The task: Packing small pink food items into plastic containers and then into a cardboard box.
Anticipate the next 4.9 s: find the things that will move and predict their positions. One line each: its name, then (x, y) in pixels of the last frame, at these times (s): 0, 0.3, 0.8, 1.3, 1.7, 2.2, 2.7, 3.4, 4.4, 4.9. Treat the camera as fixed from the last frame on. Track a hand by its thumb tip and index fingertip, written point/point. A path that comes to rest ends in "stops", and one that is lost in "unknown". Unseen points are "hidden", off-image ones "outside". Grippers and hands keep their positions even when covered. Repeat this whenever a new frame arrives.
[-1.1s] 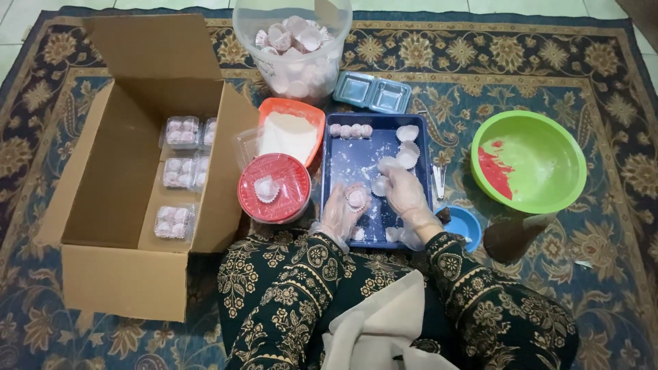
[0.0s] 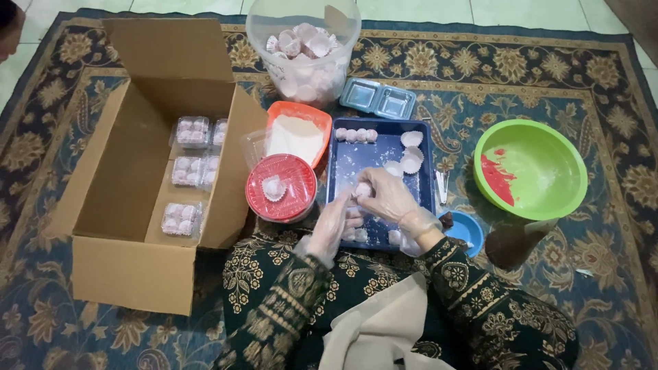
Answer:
pink ball in a paper cup: (362, 191) (319, 179) (289, 182) (292, 182) stops
white fluted paper cup: (387, 189) (388, 189) (388, 189) (388, 189) (388, 189) (388, 189) (382, 191) (359, 206) (361, 212) (359, 213)
pink mochi ball: (395, 237) (395, 237) (395, 237) (395, 237) (395, 237) (395, 237) (395, 237) (392, 236) (385, 207) (386, 208)
left hand: (349, 191)/(359, 195) (285, 190)/(276, 173) (285, 186)/(274, 169) (286, 183)/(272, 169) (288, 192)/(278, 172) (378, 217)/(379, 211) (380, 191)/(372, 187) (357, 203)/(356, 204) (364, 213)/(362, 209) (359, 214)/(356, 210)
right hand: (356, 202)/(357, 186) (315, 188)/(313, 172) (289, 183)/(293, 173) (287, 177)/(298, 177) (310, 185)/(315, 175) (406, 218)/(404, 212) (415, 223)/(411, 218) (393, 233)/(397, 230) (382, 209)/(389, 202) (385, 205)/(387, 200)

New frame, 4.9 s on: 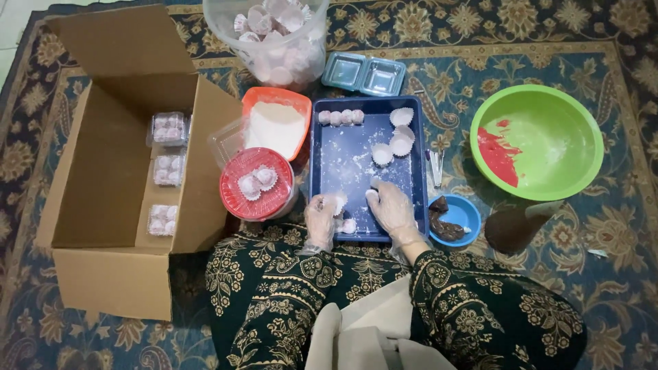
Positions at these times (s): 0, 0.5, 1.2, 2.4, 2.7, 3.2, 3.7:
white fluted paper cup: (338, 202) (341, 199) (357, 201) (350, 201) (346, 212) (296, 207) (255, 199)
pink mochi ball: (371, 194) (364, 203) (366, 190) (350, 196) (347, 208) (299, 203) (259, 196)
left hand: (338, 204)/(335, 199) (339, 198)/(333, 195) (357, 197)/(364, 187) (342, 184)/(355, 181) (335, 189)/(346, 190) (253, 222)/(250, 212) (261, 226)/(256, 213)
right hand: (367, 193)/(370, 186) (358, 208)/(366, 194) (363, 195)/(366, 184) (341, 206)/(355, 178) (332, 219)/(338, 199) (294, 206)/(286, 192) (258, 203)/(247, 187)

